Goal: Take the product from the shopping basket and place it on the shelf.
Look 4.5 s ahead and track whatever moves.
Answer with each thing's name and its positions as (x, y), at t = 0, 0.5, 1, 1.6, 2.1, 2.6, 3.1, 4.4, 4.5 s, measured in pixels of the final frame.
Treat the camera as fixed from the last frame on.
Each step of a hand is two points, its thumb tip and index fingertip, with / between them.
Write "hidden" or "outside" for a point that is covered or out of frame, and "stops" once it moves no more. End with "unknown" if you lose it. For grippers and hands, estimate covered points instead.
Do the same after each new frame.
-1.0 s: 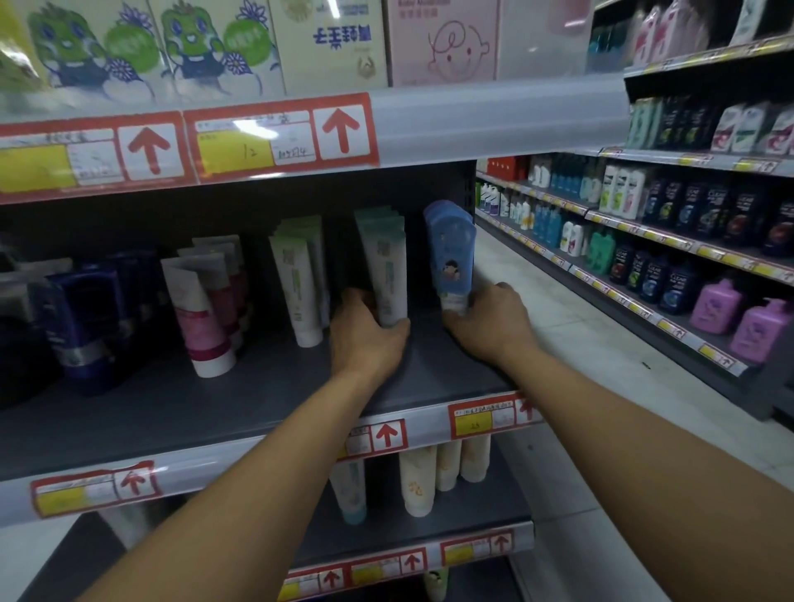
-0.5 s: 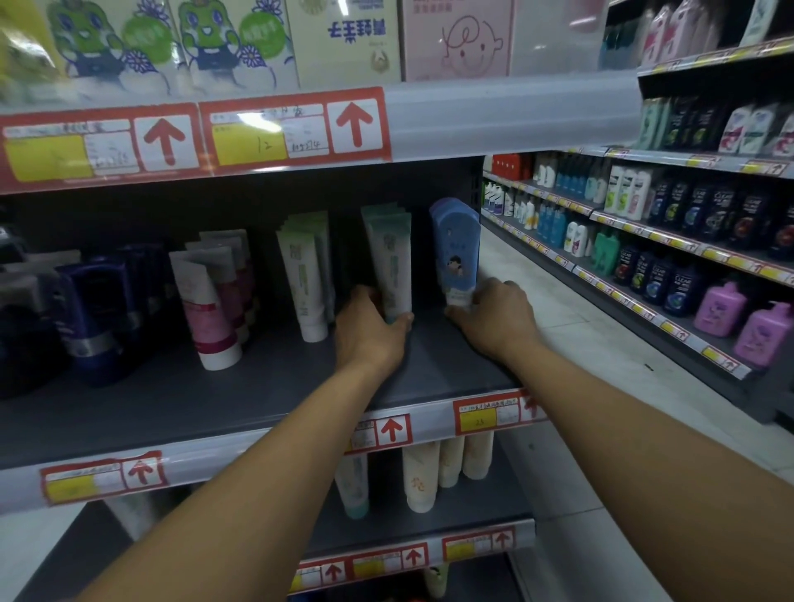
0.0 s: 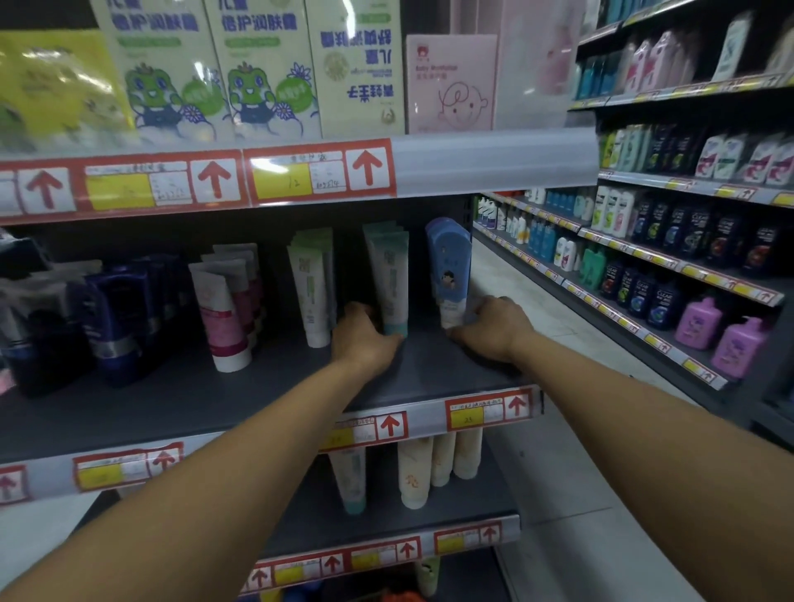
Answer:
silver and black Softto tube: (37, 338) (37, 338) (37, 338) (45, 328) (64, 325) (59, 332) (54, 333) (19, 344) (19, 344)
dark blue Nivea tube: (114, 329) (114, 329) (114, 329) (114, 320) (121, 321) (125, 322) (131, 321) (110, 330) (110, 330)
left hand: (402, 334)/(371, 309) (310, 353)/(301, 331) (123, 386)/(110, 363) (8, 387)/outside (39, 375)/(9, 362) (46, 376)/(5, 368) (54, 370)/(9, 365) (208, 360)/(193, 344) (224, 349)/(204, 338)
right hand: (448, 327)/(472, 317) (422, 341)/(431, 318) (208, 379)/(212, 357) (77, 392)/(155, 346) (74, 380)/(147, 346) (93, 376)/(146, 352) (107, 373)/(154, 349) (271, 369)/(278, 379) (298, 369)/(304, 377)

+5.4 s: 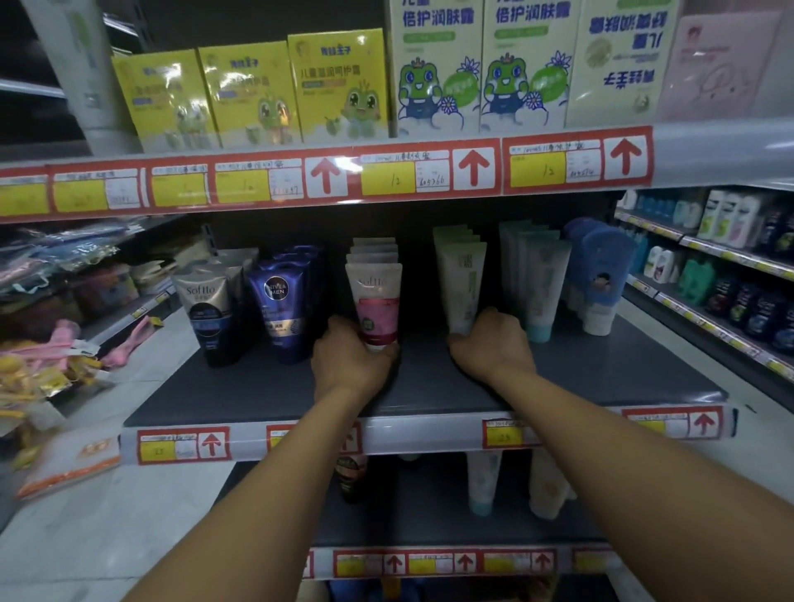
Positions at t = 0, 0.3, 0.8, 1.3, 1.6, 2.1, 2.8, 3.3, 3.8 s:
light blue cartoon tube: (605, 281) (605, 281) (605, 281) (605, 281) (605, 281) (587, 281) (584, 274) (590, 275) (591, 275)
left hand: (399, 341)/(359, 334) (401, 341)/(361, 334) (401, 341)/(359, 333) (393, 329)/(351, 314) (431, 339)/(416, 316) (556, 338)/(516, 310) (554, 329)/(519, 313) stops
right hand: (454, 334)/(478, 328) (452, 331)/(479, 327) (453, 329)/(480, 327) (453, 324)/(494, 315) (517, 342)/(531, 352) (602, 327)/(632, 320) (593, 318)/(615, 316) (602, 319)/(617, 314) (600, 319)/(617, 313)

